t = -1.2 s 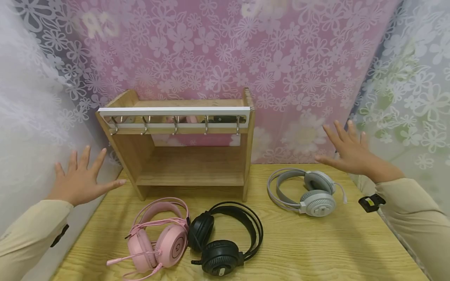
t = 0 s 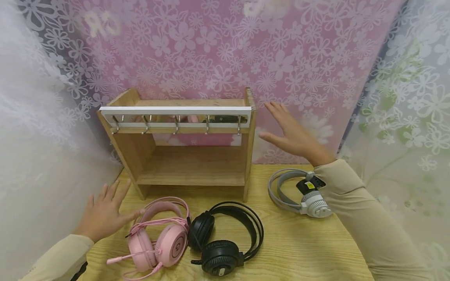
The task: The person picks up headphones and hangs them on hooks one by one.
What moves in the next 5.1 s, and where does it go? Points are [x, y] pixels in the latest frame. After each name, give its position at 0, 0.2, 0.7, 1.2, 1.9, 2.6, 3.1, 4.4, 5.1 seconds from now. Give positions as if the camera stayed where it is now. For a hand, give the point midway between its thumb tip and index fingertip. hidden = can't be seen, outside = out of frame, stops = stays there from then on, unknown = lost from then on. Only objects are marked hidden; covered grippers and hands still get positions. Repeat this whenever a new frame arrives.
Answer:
pink headphones: [158, 237] [158, 237] [158, 237] [158, 237] [158, 237] [159, 234] [157, 234] [146, 224] [133, 207]
left hand: [142, 194] [141, 197] [140, 204] [134, 206] [138, 214] [145, 222] [141, 222] [121, 212] [105, 200]
right hand: [267, 118] [259, 114] [250, 110] stops

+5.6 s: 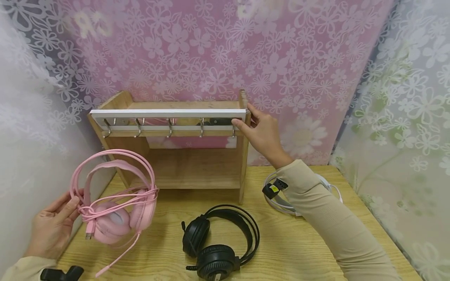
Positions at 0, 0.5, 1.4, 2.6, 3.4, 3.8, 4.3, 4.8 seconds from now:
pink headphones: [115, 198] [108, 186] [112, 177] [115, 174] stops
left hand: [83, 194] [75, 181] [83, 173] [88, 172] [89, 172] [91, 174] [83, 167] [78, 150]

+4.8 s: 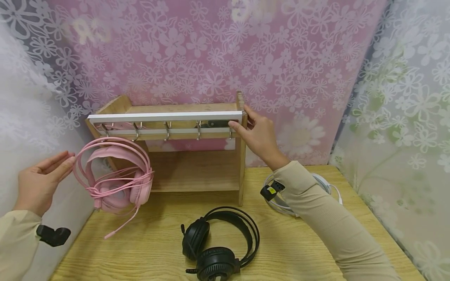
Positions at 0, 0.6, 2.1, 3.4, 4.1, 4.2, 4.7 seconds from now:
left hand: [77, 155] [87, 129] [104, 117] stops
right hand: [241, 114] [241, 114] [241, 114] [255, 130] [262, 173] [262, 179] [268, 206]

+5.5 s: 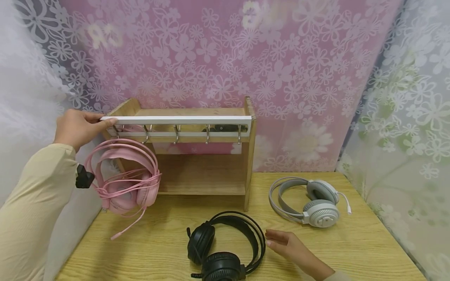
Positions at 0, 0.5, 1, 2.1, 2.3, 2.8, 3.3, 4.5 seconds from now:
black headphones: [226, 247] [226, 247] [225, 246] [219, 246] [219, 246] [217, 245] [213, 239] [203, 215]
right hand: [272, 234] [268, 234] [268, 231] [256, 236] [256, 236] [256, 231] [250, 221] [231, 195]

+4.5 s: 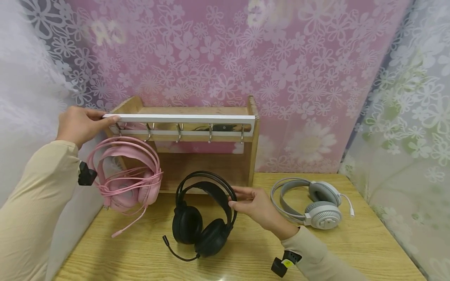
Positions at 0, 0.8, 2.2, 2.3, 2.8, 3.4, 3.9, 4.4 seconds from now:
black headphones: [205, 215] [193, 201] [181, 177] [181, 177] [182, 178] stops
right hand: [233, 195] [224, 179] [210, 154] [211, 154] [214, 154] [213, 154] [216, 154] [219, 160]

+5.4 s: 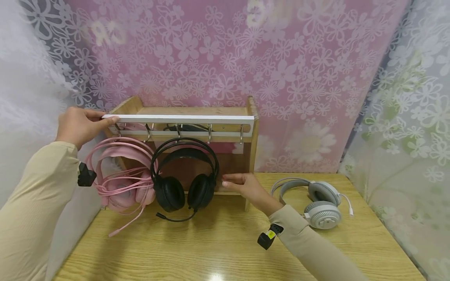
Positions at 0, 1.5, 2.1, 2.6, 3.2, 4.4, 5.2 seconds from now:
white and gray headphones: [309, 203] [309, 203] [308, 202] [309, 202] [313, 200] [314, 194] [309, 193]
right hand: [227, 179] [273, 199] [279, 198] [279, 201] [285, 195] [297, 185] [303, 180]

